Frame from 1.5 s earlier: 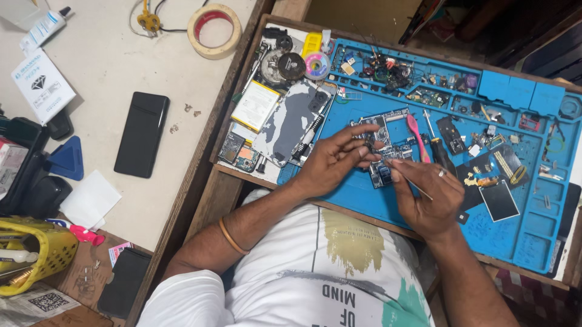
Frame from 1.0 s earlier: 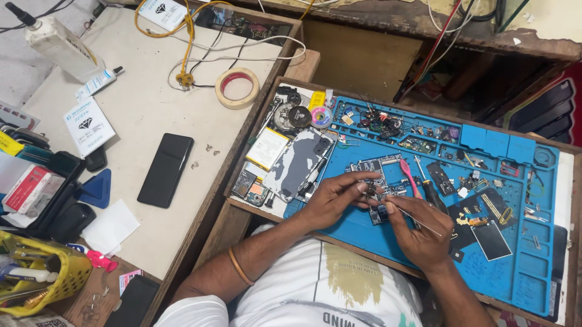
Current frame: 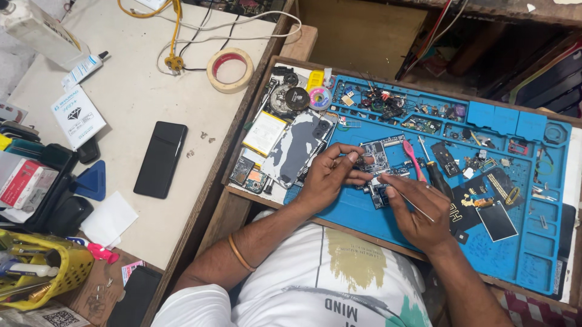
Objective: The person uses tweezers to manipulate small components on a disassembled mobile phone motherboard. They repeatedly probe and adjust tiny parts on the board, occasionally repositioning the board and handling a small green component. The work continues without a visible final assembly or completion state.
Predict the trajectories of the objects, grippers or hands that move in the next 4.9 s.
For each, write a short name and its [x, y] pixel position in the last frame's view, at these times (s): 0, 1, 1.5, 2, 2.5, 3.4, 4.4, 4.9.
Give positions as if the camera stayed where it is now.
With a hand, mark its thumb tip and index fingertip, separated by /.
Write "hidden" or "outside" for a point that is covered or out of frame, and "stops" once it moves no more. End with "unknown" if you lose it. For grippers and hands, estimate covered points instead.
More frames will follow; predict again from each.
metal tweezers: [408, 201] [393, 204] [411, 190] [412, 192] [413, 193] [422, 194] [398, 204] [416, 195]
small dark green phone component: [361, 162] [366, 168] [377, 171] [373, 170] [372, 171] stops
left hand: [351, 156]/[361, 152] [354, 160]/[363, 156] [362, 172]/[369, 155] [359, 168]/[369, 158] [359, 168]/[369, 159] [363, 174]/[371, 157] [364, 175]/[372, 159] [362, 172]/[373, 162]
right hand: [389, 188]/[385, 176] [380, 193]/[376, 178] [391, 183]/[386, 170] [392, 187]/[387, 174] [390, 186]/[390, 174] [399, 185]/[398, 169] [385, 191]/[382, 179] [393, 188]/[390, 174]

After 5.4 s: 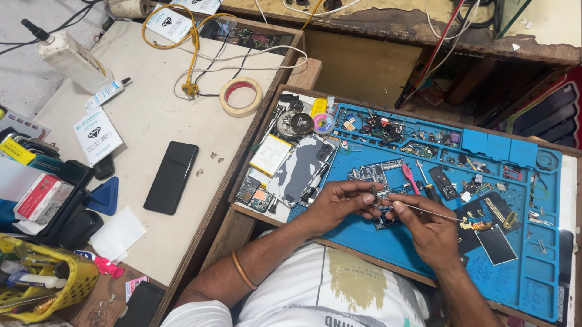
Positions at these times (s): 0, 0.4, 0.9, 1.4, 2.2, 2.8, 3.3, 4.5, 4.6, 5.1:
metal tweezers: [425, 211] [422, 212] [426, 205] [420, 214] [422, 216] [416, 221] [424, 223] [406, 224] [400, 229] [393, 225]
left hand: [370, 198]/[381, 187] [369, 200]/[382, 189] [374, 207]/[381, 192] [368, 198]/[383, 189] [368, 209]/[374, 193] [367, 203]/[373, 182] [366, 196]/[376, 175] stops
right hand: [399, 208]/[391, 196] [393, 207]/[391, 198] [396, 202]/[392, 199] [393, 209]/[392, 200] [389, 211]/[386, 202] [390, 213]/[387, 203] [400, 212]/[395, 196] [386, 210]/[382, 195] [385, 211]/[380, 199] [374, 208]/[371, 197]

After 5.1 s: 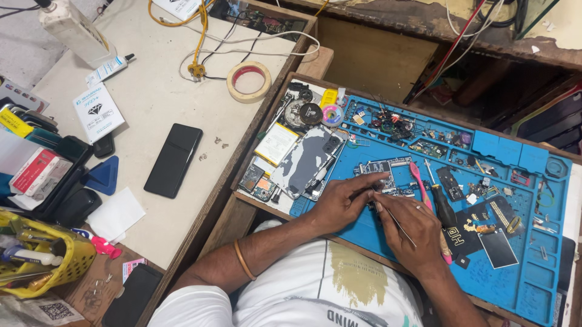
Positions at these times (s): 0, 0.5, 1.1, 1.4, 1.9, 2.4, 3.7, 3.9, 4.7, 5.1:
metal tweezers: [397, 224] [426, 212] [427, 206] [422, 197] [418, 197] [420, 204] [434, 218] [415, 220] [409, 215] [409, 215]
small dark green phone component: [375, 192] [383, 190] [381, 197] [383, 199] [382, 197] [380, 189] [374, 186] [372, 180] [377, 183] [376, 183]
left hand: [371, 195]/[386, 174] [370, 188]/[382, 178] [371, 193]/[376, 189] [372, 196]/[377, 192] [369, 194]/[376, 189] [369, 186]/[378, 178] [365, 180]/[372, 169] [363, 175]/[374, 164] [365, 179]/[376, 169] [365, 178]/[375, 170]
right hand: [379, 206]/[377, 194] [402, 202]/[393, 192] [404, 202]/[398, 195] [404, 198]/[403, 193] [408, 198]/[397, 193] [402, 199]/[396, 189] [406, 199]/[394, 197] [394, 203]/[389, 192] stops

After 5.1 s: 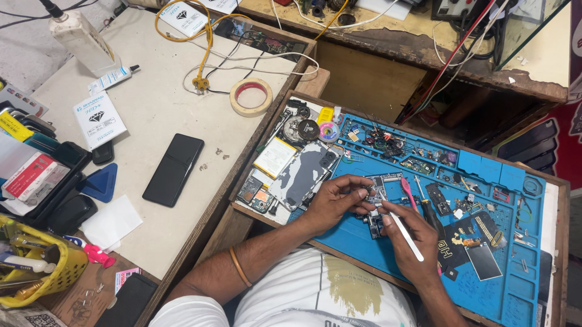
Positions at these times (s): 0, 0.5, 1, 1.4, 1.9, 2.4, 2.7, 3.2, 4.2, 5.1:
metal tweezers: [402, 230] [406, 230] [415, 230] [418, 226] [420, 229] [419, 229] [420, 231] [412, 233] [406, 237] [407, 244]
small dark green phone component: [371, 197] [372, 200] [371, 201] [371, 201] [371, 202] [371, 201] [370, 198] [372, 205] [377, 209] [376, 218]
left hand: [361, 192]/[371, 185] [365, 197]/[372, 187] [364, 198]/[370, 179] [364, 198]/[369, 184] [365, 199]/[372, 187] [364, 199]/[369, 189] [362, 196]/[368, 182] [366, 201]/[372, 184] [369, 211]/[376, 191] [367, 221]/[377, 205]
right hand: [386, 220]/[385, 203] [390, 219]/[389, 202] [395, 218]/[392, 202] [405, 218]/[395, 203] [409, 218]/[392, 207] [405, 217]/[392, 206] [401, 219]/[394, 204] [392, 220]/[391, 209] [388, 220]/[389, 209] [386, 225]/[389, 218]

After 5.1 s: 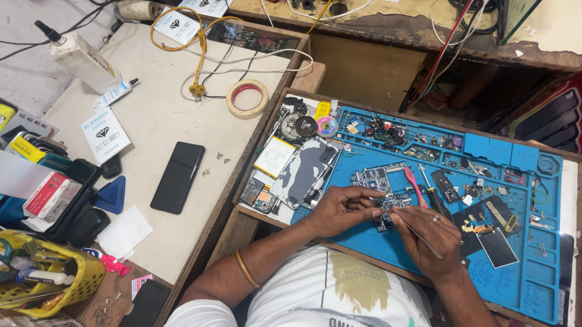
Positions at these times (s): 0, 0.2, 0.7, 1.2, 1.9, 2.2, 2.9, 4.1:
metal tweezers: [416, 234] [429, 225] [426, 219] [426, 219] [430, 216] [428, 216] [414, 233] [407, 222]
small dark green phone component: [383, 210] [383, 211] [381, 211] [379, 207] [375, 205] [378, 206] [376, 198] [381, 202]
left hand: [374, 213]/[382, 197] [375, 216]/[383, 197] [376, 220]/[381, 202] [376, 218]/[381, 199] [374, 217]/[376, 200] [374, 216]/[375, 200] [367, 196]/[371, 190] [370, 201]/[377, 198]
right hand: [393, 216]/[396, 210] [402, 213]/[400, 205] [406, 214]/[401, 203] [413, 216]/[404, 201] [418, 214]/[411, 200] [418, 213]/[406, 203] [398, 216]/[397, 209] [387, 218]/[388, 199]

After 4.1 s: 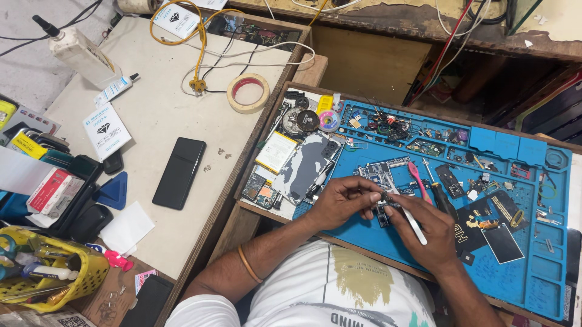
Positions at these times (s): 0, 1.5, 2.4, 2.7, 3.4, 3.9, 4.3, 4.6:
left hand: [373, 197]/[380, 193] [372, 200]/[369, 200] [373, 196]/[373, 202] [373, 195]/[373, 201] [374, 197]/[375, 200] [379, 205]/[379, 204] stops

